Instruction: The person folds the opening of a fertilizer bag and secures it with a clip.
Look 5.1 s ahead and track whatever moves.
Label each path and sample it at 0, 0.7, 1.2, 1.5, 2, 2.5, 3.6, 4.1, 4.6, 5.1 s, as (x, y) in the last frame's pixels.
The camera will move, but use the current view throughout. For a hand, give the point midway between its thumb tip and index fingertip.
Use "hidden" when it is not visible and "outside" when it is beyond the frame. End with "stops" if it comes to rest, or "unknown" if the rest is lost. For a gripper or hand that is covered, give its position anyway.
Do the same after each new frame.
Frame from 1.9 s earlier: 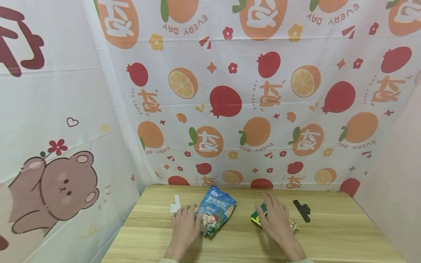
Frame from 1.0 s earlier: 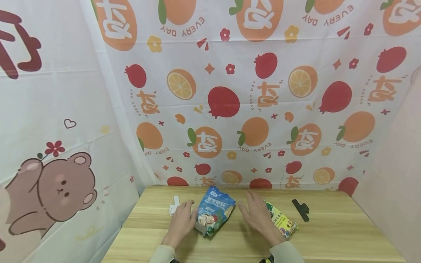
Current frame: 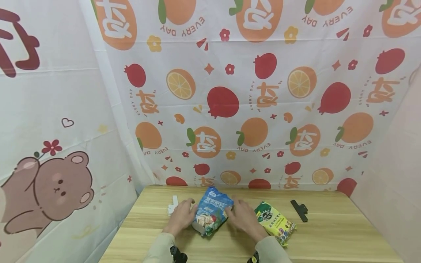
blue fertilizer bag: (212, 212) (211, 212) (212, 212) (212, 212) (209, 212) (209, 212) (209, 209) (210, 208) (210, 205) (209, 203)
right hand: (218, 203) (214, 207) (212, 210) (210, 211) (209, 212) (209, 212) (209, 207) (210, 206) (209, 203) (209, 202)

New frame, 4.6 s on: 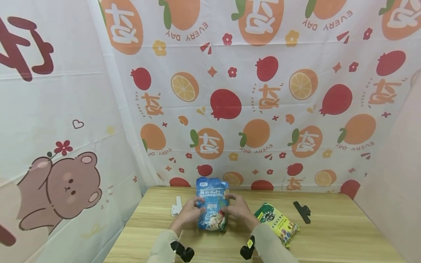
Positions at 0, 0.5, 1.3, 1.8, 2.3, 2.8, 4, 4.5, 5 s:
left hand: (194, 206) (194, 206) (195, 205) (196, 205) (197, 204) (197, 206) (193, 204) (192, 200) (192, 197)
right hand: (212, 204) (212, 202) (212, 199) (212, 198) (212, 197) (212, 197) (209, 195) stops

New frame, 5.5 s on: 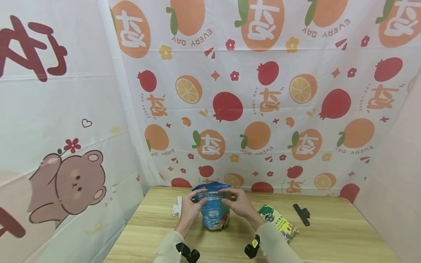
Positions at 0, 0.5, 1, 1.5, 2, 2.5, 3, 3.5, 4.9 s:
left hand: (196, 195) (195, 195) (194, 196) (193, 197) (193, 198) (193, 200) (194, 200) (194, 200) (193, 204)

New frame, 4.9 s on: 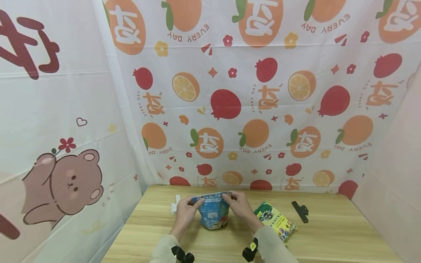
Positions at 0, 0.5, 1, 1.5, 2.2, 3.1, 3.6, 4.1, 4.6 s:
left hand: (191, 203) (193, 201) (201, 199) (202, 197) (201, 200) (197, 203) (197, 203) (195, 202) (191, 204)
right hand: (212, 199) (208, 197) (205, 200) (203, 199) (204, 200) (205, 202) (206, 202) stops

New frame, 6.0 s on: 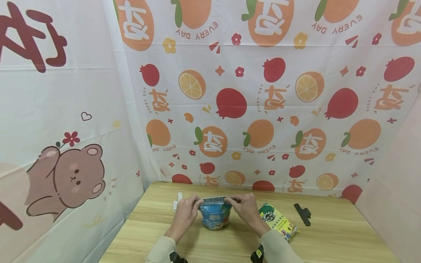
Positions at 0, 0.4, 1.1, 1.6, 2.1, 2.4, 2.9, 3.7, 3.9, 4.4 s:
left hand: (191, 203) (191, 203) (187, 202) (186, 203) (186, 203) (187, 202) (185, 203) (181, 200) (173, 197) (164, 197)

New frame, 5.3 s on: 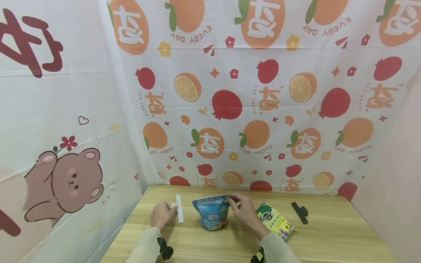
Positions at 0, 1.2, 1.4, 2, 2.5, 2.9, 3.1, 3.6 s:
white bag clip: (178, 208) (178, 206) (178, 204) (176, 204) (173, 198) (176, 194) (179, 195) (184, 204)
left hand: (162, 212) (162, 208) (163, 205) (162, 201) (164, 194) (171, 189) (174, 188) (180, 190)

